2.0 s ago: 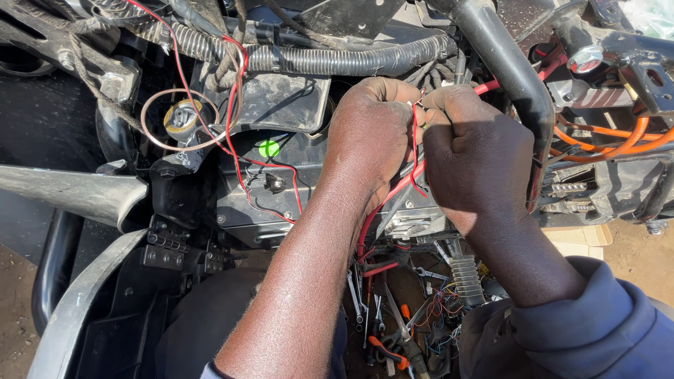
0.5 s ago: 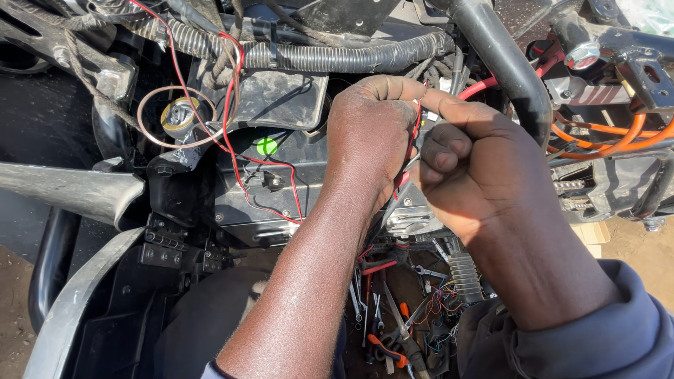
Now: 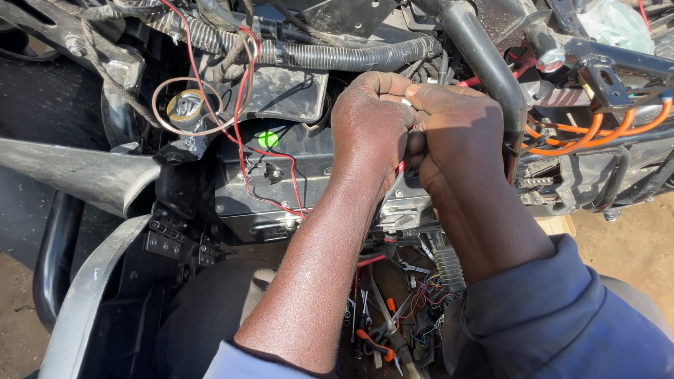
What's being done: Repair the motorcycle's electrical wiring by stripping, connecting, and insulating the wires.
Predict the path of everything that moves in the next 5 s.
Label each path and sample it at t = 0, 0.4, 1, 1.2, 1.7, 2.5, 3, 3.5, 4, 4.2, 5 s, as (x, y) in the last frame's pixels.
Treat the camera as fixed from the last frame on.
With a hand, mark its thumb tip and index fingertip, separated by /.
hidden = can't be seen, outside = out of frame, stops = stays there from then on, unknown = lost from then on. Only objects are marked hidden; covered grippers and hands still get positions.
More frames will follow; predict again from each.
short thin red wire: (401, 166) (407, 146) (416, 117) (414, 124) (400, 122) (396, 137) (392, 134) (399, 100) (403, 101) (403, 104) (402, 109)
small white wire connector: (405, 102) (414, 106) (417, 101) (414, 108) (394, 112) (392, 96) (380, 100) (382, 101) (386, 102) stops
left hand: (408, 122)/(417, 91) (414, 81)/(406, 98) (399, 94)/(405, 110) (393, 99)/(409, 84) (378, 103)/(384, 102) (380, 87)/(375, 94) (375, 109)/(384, 94) (378, 111)/(393, 95) (380, 114)/(396, 96) (375, 115)/(397, 99) (386, 117)/(396, 90)
right hand: (410, 93)/(419, 90) (426, 87)/(436, 100) (426, 88)/(417, 83) (418, 84)/(425, 104) (404, 94)/(396, 92) (404, 107)/(384, 94) (406, 130)/(401, 124) (413, 118)/(401, 109) (416, 113)/(398, 101) (416, 119)/(398, 106) (417, 120)/(404, 125)

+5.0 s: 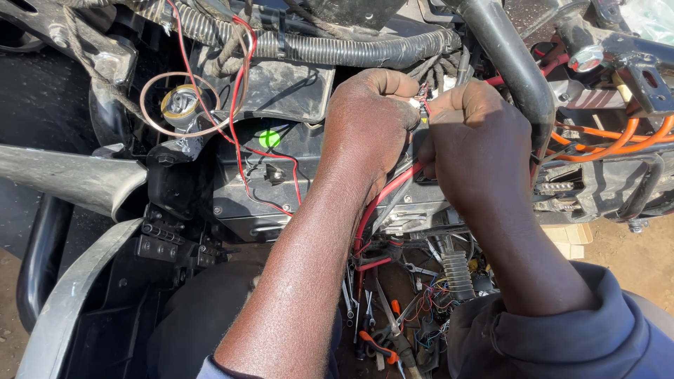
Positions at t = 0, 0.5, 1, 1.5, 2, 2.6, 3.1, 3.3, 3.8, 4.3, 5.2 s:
short thin red wire: (428, 109) (431, 128) (425, 148) (423, 143) (427, 136) (427, 136) (430, 140) (428, 138) (426, 138) (430, 109) (425, 114)
left hand: (410, 117)/(420, 89) (419, 109)/(421, 93) (414, 105)/(415, 104) (406, 109)/(394, 96) (410, 109)/(405, 95) (410, 110)/(407, 94) (412, 111)/(405, 102) (413, 110)/(407, 100) (413, 111)/(408, 103) (416, 109)/(413, 112) (416, 101)/(423, 79)
right hand: (443, 122)/(429, 127) (449, 143)/(442, 153) (416, 99)/(409, 83) (416, 96)/(413, 104) (441, 110)/(429, 109) (445, 132)/(419, 107) (430, 131)/(423, 141) (431, 132)/(426, 143) (450, 104)/(420, 97) (468, 105)/(431, 91) (439, 100)/(433, 95)

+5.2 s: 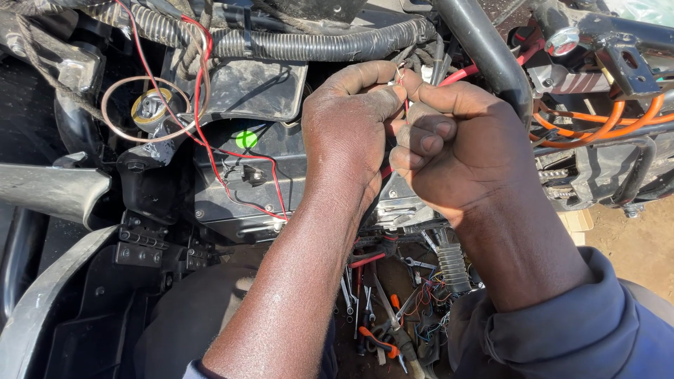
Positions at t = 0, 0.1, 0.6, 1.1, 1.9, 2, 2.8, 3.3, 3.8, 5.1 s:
short thin red wire: (406, 106) (406, 106) (405, 109) (407, 106) (406, 121) (405, 119) (408, 118) (410, 118) (409, 124) (406, 96)
left hand: (397, 93)/(402, 70) (396, 93)/(402, 70) (393, 94)/(403, 72) (392, 100)/(401, 73) (383, 99)/(402, 76) (381, 100)/(401, 78) (400, 95)/(409, 79) (391, 96)/(405, 86) (389, 108)/(411, 73) (392, 100)/(412, 76)
right hand: (419, 90)/(413, 86) (417, 88)/(423, 94) (413, 87)/(411, 86) (418, 84)/(412, 90) (425, 100)/(390, 72) (422, 96)/(394, 78) (415, 79)/(425, 102) (409, 90)/(407, 100) (415, 99)/(403, 93) (411, 106)/(433, 67)

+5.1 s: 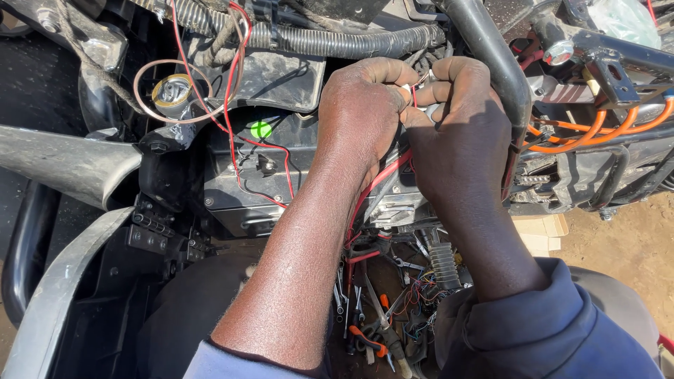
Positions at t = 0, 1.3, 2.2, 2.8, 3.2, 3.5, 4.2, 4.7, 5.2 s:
short thin red wire: (414, 100) hidden (449, 133) hidden hidden hidden (406, 161) (412, 169) (417, 177)
left hand: (401, 103)/(419, 82) (386, 103)/(390, 98) (406, 89)/(422, 78) (393, 92)/(418, 87) (392, 94)/(411, 93) (394, 98)/(421, 93) (392, 92)/(424, 69) (406, 86)/(422, 72) (404, 91)/(424, 73)
right hand: (419, 109)/(441, 74) (414, 88)/(429, 102) (432, 88)/(425, 85) (411, 87)/(427, 83) (410, 92)/(434, 103) (412, 87)/(428, 111) (422, 108)/(431, 89) (429, 111)/(416, 95) (418, 99)/(418, 84)

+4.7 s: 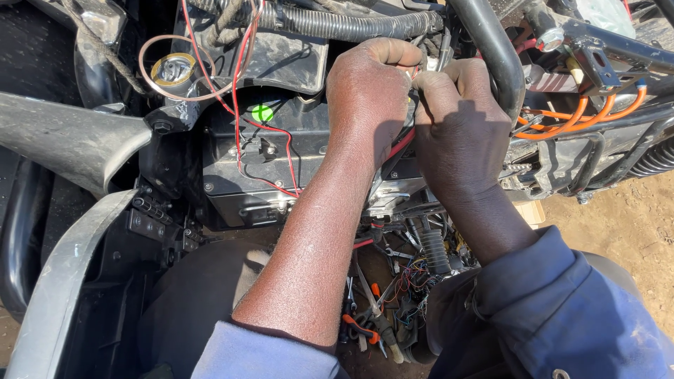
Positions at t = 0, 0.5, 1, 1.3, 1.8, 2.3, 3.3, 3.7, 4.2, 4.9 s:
short thin red wire: (412, 156) (417, 165) (423, 173) (449, 69) (425, 135) (419, 80) (430, 168) (432, 97) (425, 175) (437, 101)
left hand: (406, 73)/(422, 59) (405, 78)/(424, 60) (402, 77)/(422, 60) (392, 78)/(421, 60) (390, 77)/(422, 55) (403, 74)/(428, 62) (406, 72)/(426, 63) (409, 70)/(425, 58) (404, 74)/(426, 61) (398, 75)/(425, 59)
right hand: (430, 97)/(418, 81) (420, 85)/(420, 70) (429, 73)/(430, 94) (423, 96)/(422, 98) (425, 96)/(420, 87) (425, 77)/(432, 75) (435, 68)/(451, 107) (421, 96)/(430, 86) (428, 76)/(428, 95) (432, 103)/(431, 99)

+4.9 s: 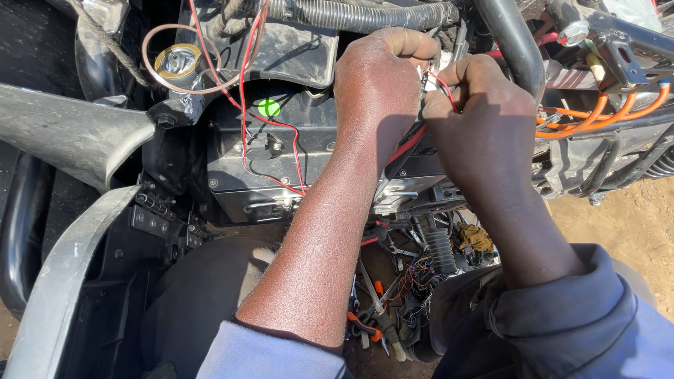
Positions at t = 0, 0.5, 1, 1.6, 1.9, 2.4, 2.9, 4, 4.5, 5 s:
short thin red wire: (449, 95) hidden hidden hidden (417, 162) (437, 122) (433, 78) (439, 98) stops
left hand: (408, 67)/(437, 51) (413, 68)/(440, 54) (417, 67)/(438, 52) (412, 66)/(436, 54) (414, 69)/(434, 55) (411, 73)/(437, 52) (412, 70)/(437, 60) (409, 71)/(435, 56) (421, 80)/(437, 59) (425, 67)/(439, 59)
right hand: (443, 97)/(442, 93) (430, 72)/(435, 69) (445, 62)/(463, 100) (432, 82)/(434, 71) (436, 72)/(438, 81) (445, 75)/(453, 101) (428, 73)/(441, 75) (426, 90)/(438, 62) (433, 76)/(438, 84) (450, 61)/(455, 89)

